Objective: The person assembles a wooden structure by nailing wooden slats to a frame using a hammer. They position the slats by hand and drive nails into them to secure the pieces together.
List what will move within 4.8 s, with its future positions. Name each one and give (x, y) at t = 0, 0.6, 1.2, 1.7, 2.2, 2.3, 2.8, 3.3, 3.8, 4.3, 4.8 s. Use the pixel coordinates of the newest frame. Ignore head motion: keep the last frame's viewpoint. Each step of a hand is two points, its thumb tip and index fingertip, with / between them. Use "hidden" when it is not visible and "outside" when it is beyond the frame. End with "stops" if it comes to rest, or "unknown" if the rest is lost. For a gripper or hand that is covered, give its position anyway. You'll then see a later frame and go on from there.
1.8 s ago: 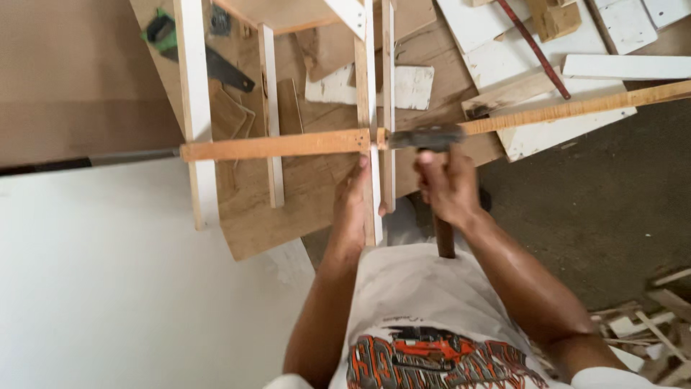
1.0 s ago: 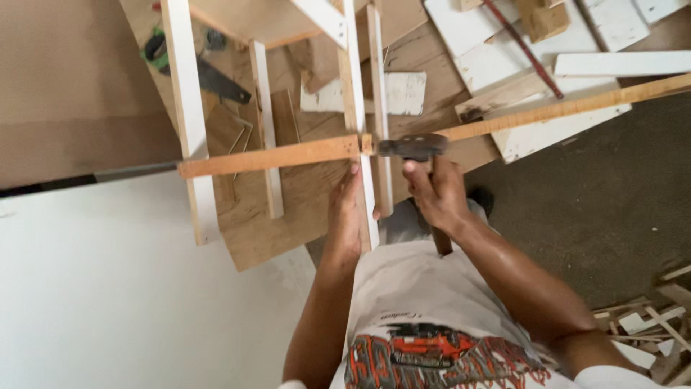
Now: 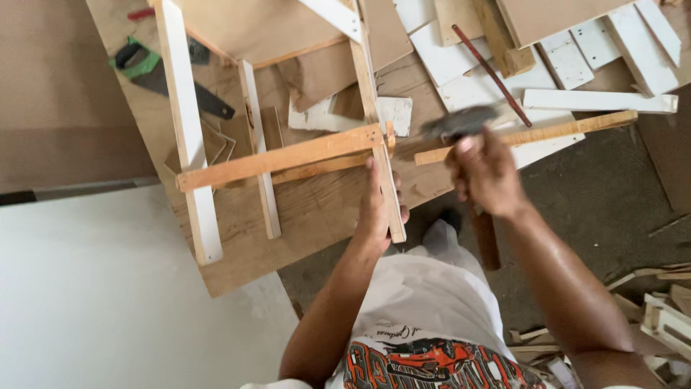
hammer with wooden handle: (473, 168) (455, 176) (471, 157) (470, 158) (461, 148) (455, 150) (456, 128) (401, 115) (431, 114) (452, 149) (437, 164)
wooden frame with white legs and slats: (275, 103) (275, 103) (278, 103) (280, 112) (278, 113) (280, 117) (266, 115) (274, 119) (270, 119) (264, 118) (253, 124)
left hand: (368, 162)/(394, 178) (361, 167)/(390, 184) (362, 168)/(390, 181) (366, 166)/(394, 175) (366, 165)/(394, 171) (372, 166)/(399, 176) (363, 164)/(387, 166) (368, 159)/(399, 174) (367, 164)/(394, 179) (358, 164)/(385, 176) (367, 192)/(367, 180)
right hand: (467, 141)/(454, 136) (444, 145)/(438, 147) (467, 119)/(455, 128) (466, 111)/(452, 132) (453, 109)/(437, 131) (433, 128)/(424, 123) (430, 111)/(430, 104) (388, 121)/(400, 116) (396, 105)/(403, 109) (452, 108)/(435, 139) (409, 146)/(414, 143)

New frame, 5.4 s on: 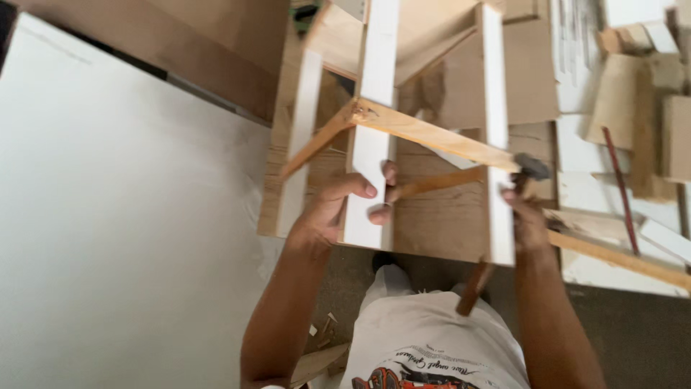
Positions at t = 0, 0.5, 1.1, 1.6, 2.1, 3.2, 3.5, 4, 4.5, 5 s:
hammer with wooden handle: (510, 216) (556, 149) (548, 117) (466, 122) (443, 157) (368, 172) (395, 166) (404, 174) (394, 166) (411, 155)
wooden frame with white legs and slats: (394, 97) (409, 87) (353, 87) (377, 93) (382, 101) stops
left hand: (371, 194)/(388, 170) (352, 206)/(355, 188) (295, 191)/(300, 169) (321, 167)/(314, 156) (324, 169)/(314, 148) (336, 171)/(327, 157) (333, 168)/(327, 161) (336, 164)/(331, 157) (341, 166)/(330, 157) (337, 165)/(318, 160)
right hand: (503, 194)/(499, 186) (527, 136)/(533, 132) (524, 109)/(530, 128) (449, 125)/(440, 106) (428, 145)/(421, 135) (335, 177)/(345, 156) (367, 161)/(379, 141) (395, 189)/(389, 168) (403, 192)/(407, 181) (410, 176)/(427, 170)

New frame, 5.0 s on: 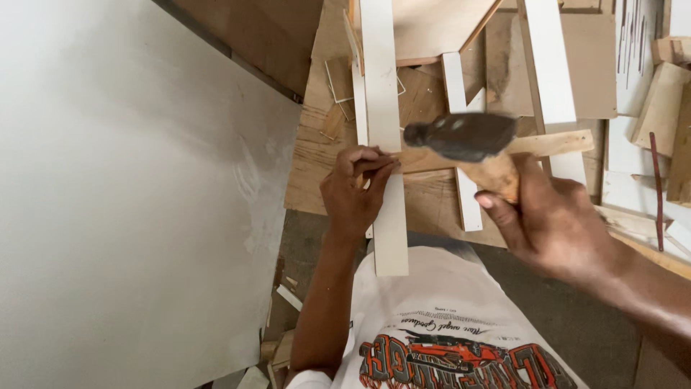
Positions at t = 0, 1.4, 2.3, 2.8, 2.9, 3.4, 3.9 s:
hammer with wooden handle: (491, 171) (462, 177) (454, 166) (455, 166) (485, 149) (459, 162) (490, 135)
left hand: (391, 163)/(373, 154) (373, 144)/(366, 114) (370, 146)/(377, 122) (366, 142)/(375, 122) (367, 145)/(372, 126) (369, 141)/(372, 124) (368, 143)/(380, 144)
right hand: (490, 195)/(505, 190) (468, 204)/(474, 201) (462, 199)/(471, 194) (454, 190)/(464, 183) (471, 178)/(473, 143) (463, 193)/(466, 187) (489, 175)/(502, 163)

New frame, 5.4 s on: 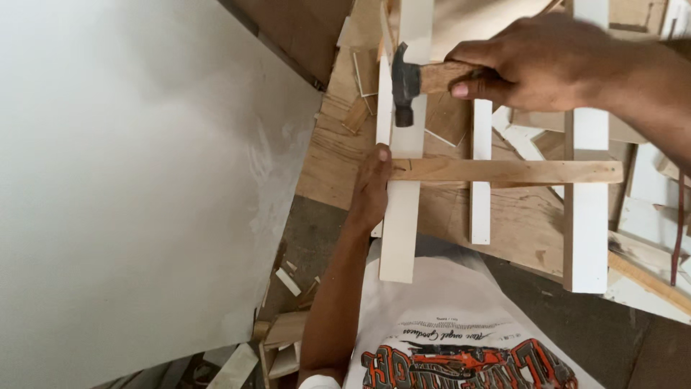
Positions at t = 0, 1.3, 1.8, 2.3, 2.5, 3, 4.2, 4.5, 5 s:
hammer with wooden handle: (445, 79) (438, 80) (546, 134) (503, 167) (488, 176) (557, 173) (466, 208) (488, 215) (433, 184)
wooden frame with white legs and slats: (491, 113) (493, 127) (489, 118) (518, 123) (506, 122) (486, 122) (464, 132) (463, 131) (467, 139)
left hand: (383, 143)/(388, 167) (363, 151)/(403, 158) (374, 141)/(407, 146) (393, 133)/(418, 136) (398, 129)/(417, 132) (400, 128)/(421, 150) (400, 124)/(404, 158) (397, 124)/(409, 150) (402, 132)/(417, 150)
right hand: (460, 94)/(464, 65) (455, 106)/(431, 66) (537, 166)/(560, 118) (490, 198)/(508, 171) (477, 196)/(485, 171) (536, 206)/(512, 207) (431, 219)/(457, 212) (449, 208)/(474, 215) (415, 186)/(431, 197)

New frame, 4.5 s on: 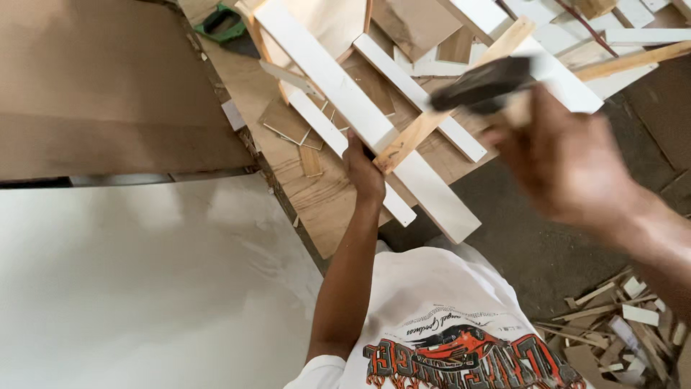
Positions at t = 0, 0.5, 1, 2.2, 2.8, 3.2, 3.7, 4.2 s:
hammer with wooden handle: (518, 108) (452, 135) (623, 78) (468, 144) (496, 117) (572, 104) (513, 206) (463, 253)
wooden frame with white legs and slats: (399, 84) (406, 86) (407, 86) (407, 83) (409, 85) (408, 87) (415, 101) (447, 113)
left hand: (349, 134)/(376, 139) (357, 134)/(380, 133) (356, 135)/(382, 144) (356, 138)/(374, 147) (358, 134)/(374, 143) (358, 139)/(377, 140) (366, 216)/(376, 215) (450, 251)/(456, 239)
right hand: (488, 135)/(506, 120) (446, 151)/(460, 145) (595, 80)/(601, 40) (467, 165)/(487, 146) (484, 135)/(497, 131) (496, 141)/(523, 109) (496, 182)/(494, 182) (416, 198)/(424, 216)

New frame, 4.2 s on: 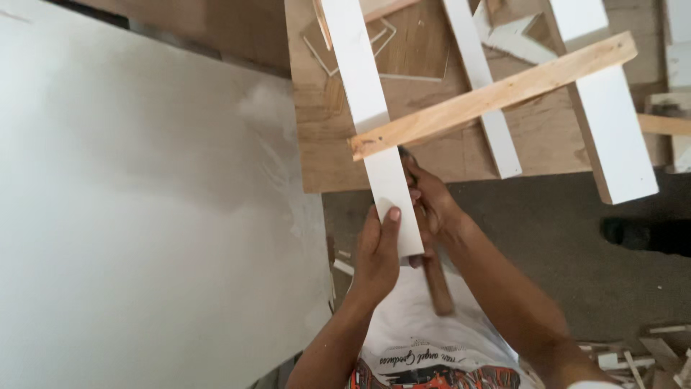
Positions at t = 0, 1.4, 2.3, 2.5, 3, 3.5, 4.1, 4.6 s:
hammer with wooden handle: (423, 227) (568, 284) (628, 129) (614, 122) (617, 116) (629, 99) (690, 81) (690, 81)
wooden frame with white legs and slats: (470, 59) (316, 60) stops
left hand: (392, 205)/(411, 201) (388, 246)/(386, 244) (557, 153)/(551, 146) (538, 143)/(531, 142) (536, 128)/(532, 124) (544, 117)/(535, 115) (587, 90)/(583, 88) (616, 132)/(627, 114)
right hand: (410, 154)/(407, 174) (547, 307)/(534, 283) (589, 138)/(595, 116) (581, 131)/(583, 107) (568, 129)/(574, 122) (579, 125)/(586, 99) (638, 127)/(657, 107) (653, 136)/(684, 115)

